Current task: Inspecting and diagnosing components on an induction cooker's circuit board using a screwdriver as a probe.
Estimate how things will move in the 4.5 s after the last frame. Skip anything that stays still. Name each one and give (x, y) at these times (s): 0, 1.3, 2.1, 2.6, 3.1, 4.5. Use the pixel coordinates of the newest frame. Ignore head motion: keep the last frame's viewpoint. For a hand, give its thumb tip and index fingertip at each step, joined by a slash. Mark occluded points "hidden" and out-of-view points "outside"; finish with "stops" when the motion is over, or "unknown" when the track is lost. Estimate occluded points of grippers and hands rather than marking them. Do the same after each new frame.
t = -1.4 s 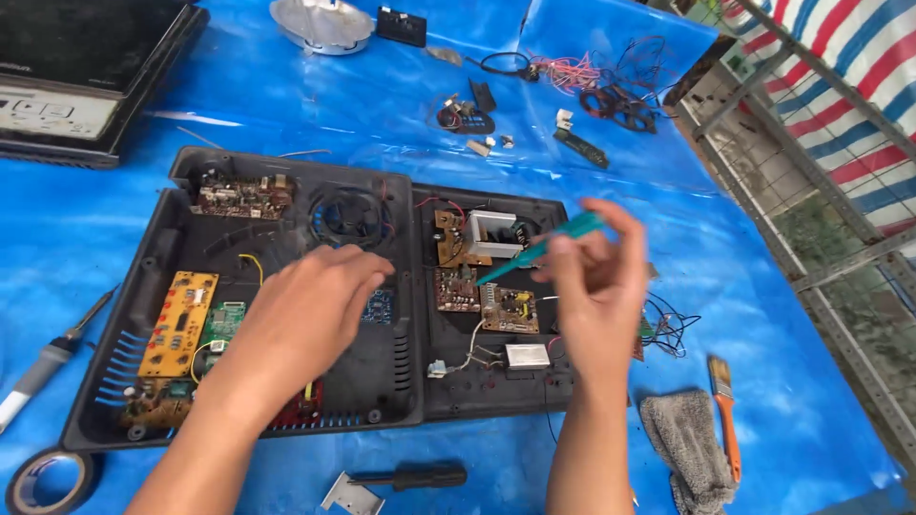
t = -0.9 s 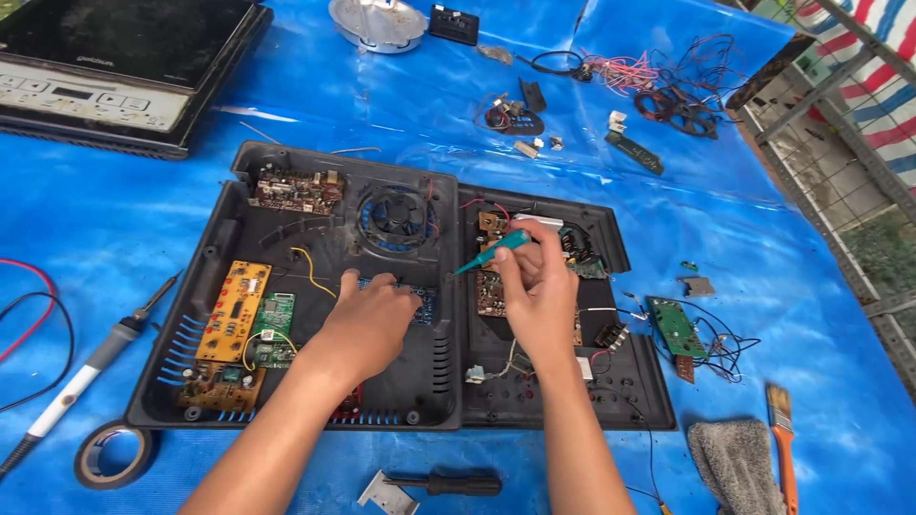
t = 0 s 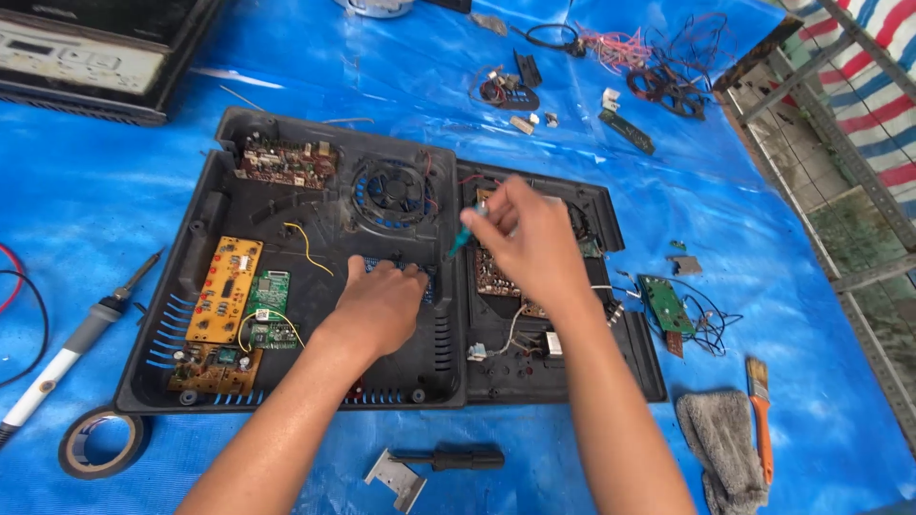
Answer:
teal tester screwdriver: (465, 235) (484, 226) (486, 221) (487, 232) (482, 236) (490, 226)
left hand: (400, 303)/(420, 291) (420, 309)/(444, 285) stops
right hand: (473, 217)/(484, 215) (510, 213)/(506, 206) (516, 205)/(513, 197) (512, 220)/(519, 219) (498, 232)/(506, 218) (488, 227)/(494, 223)

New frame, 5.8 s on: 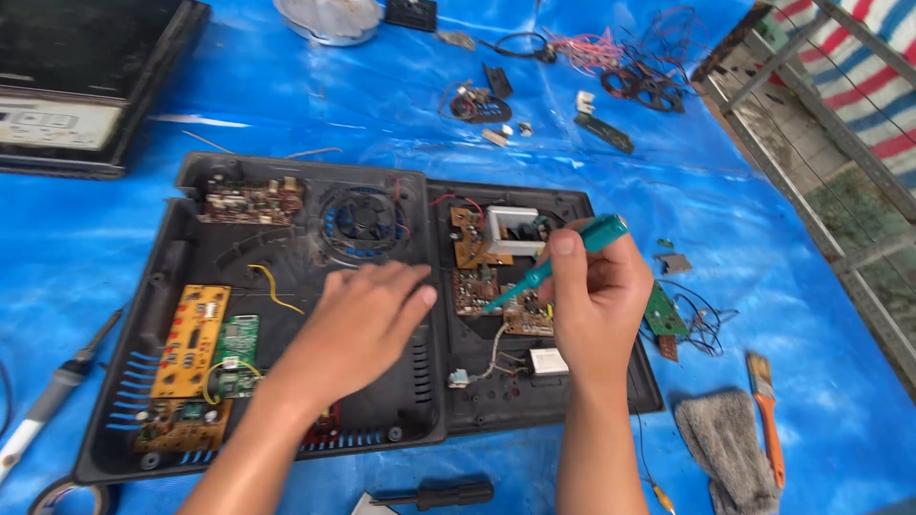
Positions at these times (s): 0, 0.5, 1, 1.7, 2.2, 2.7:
teal tester screwdriver: (551, 266) (568, 278) (581, 288) (589, 295) (592, 284) (511, 281)
left hand: (425, 298)/(431, 280) (479, 320)/(469, 323) (474, 329)/(467, 333) (469, 330)/(459, 332) (465, 326)/(451, 343) (462, 431)/(441, 383)
right hand: (568, 235)/(556, 259) (611, 249)/(585, 266) (642, 262)/(601, 264) (664, 271)/(616, 267) (666, 250)/(622, 255) (493, 279)/(503, 293)

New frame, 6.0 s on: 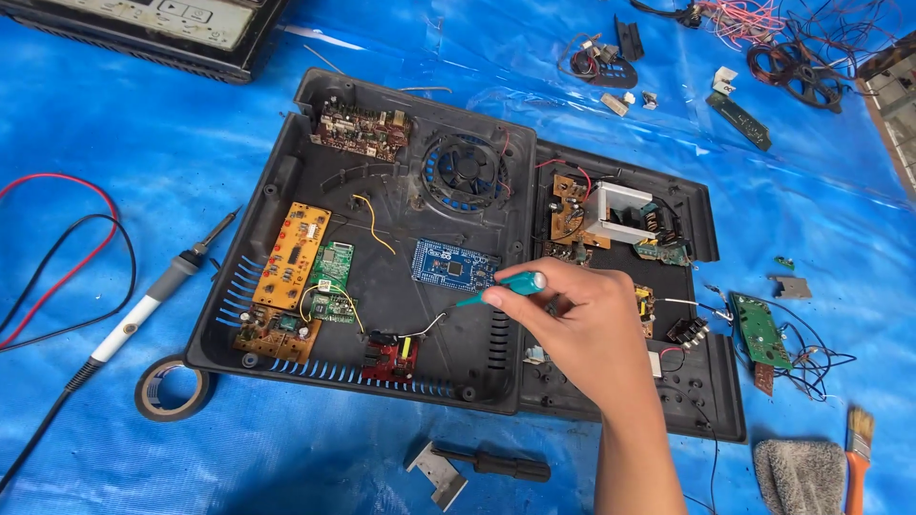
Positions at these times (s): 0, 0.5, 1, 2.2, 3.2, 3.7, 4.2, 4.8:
teal tester screwdriver: (502, 290) (494, 291) (662, 290) (825, 374) hidden hidden hidden outside
right hand: (493, 290)/(490, 280) (479, 292)/(488, 285) (725, 249)/(695, 264) outside/(854, 337) unknown

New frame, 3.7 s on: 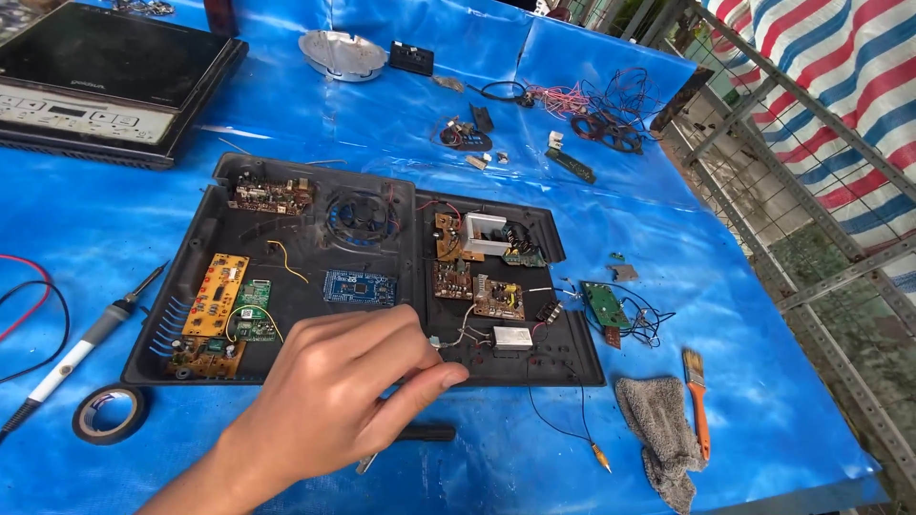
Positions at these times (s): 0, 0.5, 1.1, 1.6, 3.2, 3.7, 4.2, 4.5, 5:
teal tester screwdriver: hidden hidden (537, 489) (514, 495) hidden hidden hidden (510, 312) (491, 328)
left hand: (462, 369)/(420, 376) (433, 341)/(406, 353) (464, 355)/(463, 339) (331, 509)/(339, 498) (375, 387)/(369, 365) (373, 389)/(369, 367) (372, 390)/(371, 364) (373, 388)/(371, 358) (372, 388)/(372, 366)

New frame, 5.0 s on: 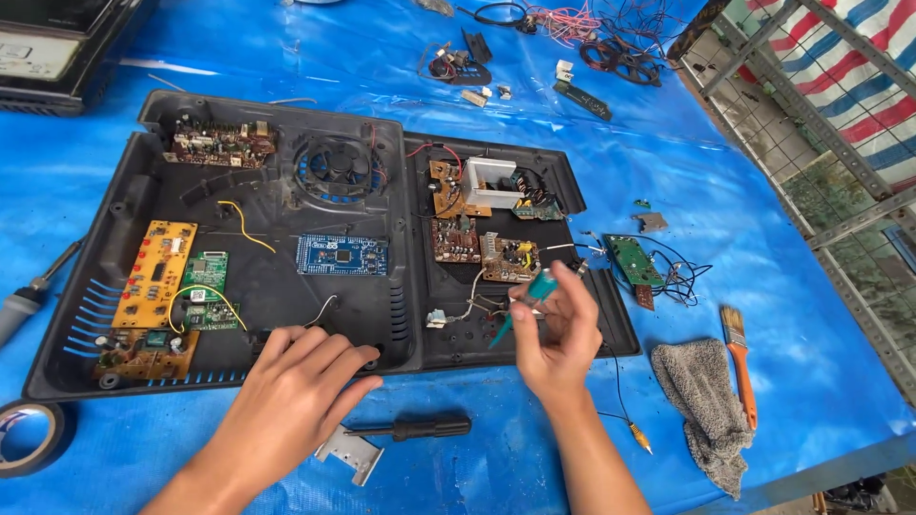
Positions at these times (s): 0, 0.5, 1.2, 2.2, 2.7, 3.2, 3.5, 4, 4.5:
teal tester screwdriver: (524, 306) (493, 305) (487, 305) (484, 312) (489, 311) (489, 313) (490, 318) (490, 316) (485, 308)
left hand: (376, 387)/(373, 359) (380, 383)/(374, 359) (377, 388)/(372, 359) (376, 385)/(373, 358) (378, 386)/(366, 353) (366, 381)/(323, 285) (380, 396)/(353, 327) (369, 395)/(333, 316) (331, 415)/(296, 279)
right hand: (520, 306)/(559, 268) (487, 306)/(525, 275) (486, 309)/(514, 277) (474, 316)/(496, 305) (475, 314)/(503, 312) (474, 319)/(493, 311) (472, 322)/(497, 315) (473, 318)/(492, 311) (476, 311)/(477, 303)

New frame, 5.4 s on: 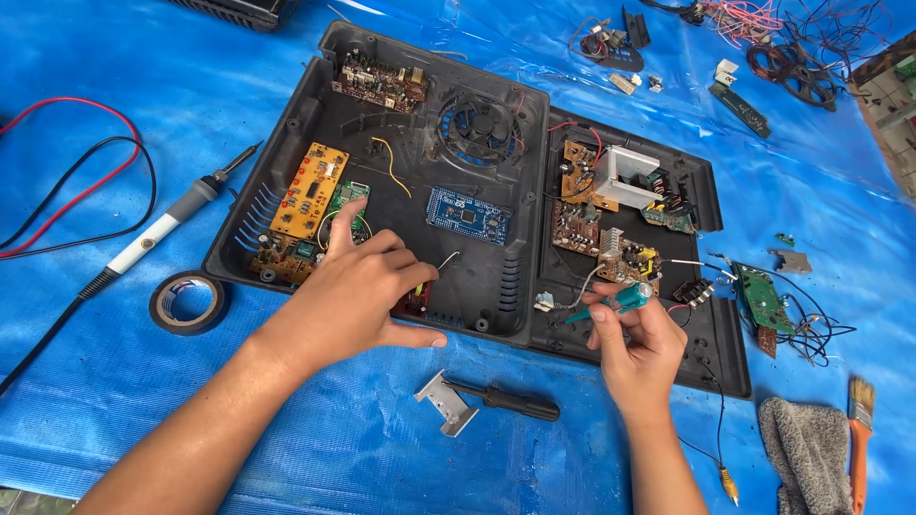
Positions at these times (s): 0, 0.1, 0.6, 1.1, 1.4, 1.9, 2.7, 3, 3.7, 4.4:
teal tester screwdriver: (610, 305) (610, 305) (603, 316) (597, 325) (595, 327) (594, 324) (614, 325) (633, 313) (573, 329) (571, 333)
left hand: (443, 345)/(429, 275) (443, 347)/(431, 280) (421, 340)/(430, 285) (419, 344)/(434, 284) (423, 345)/(434, 282) (420, 345)/(436, 284) (456, 365)/(456, 207) (492, 386)/(499, 263) (483, 343)/(514, 286) (482, 348)/(509, 294)
right hand: (599, 305)/(600, 295) (598, 306)/(600, 294) (588, 317)/(594, 301) (582, 326)/(588, 311) (579, 327)/(586, 313) (579, 327)/(588, 311) (594, 326)/(614, 313) (639, 319)/(669, 297) (578, 336)/(599, 319) (576, 336)/(603, 319)

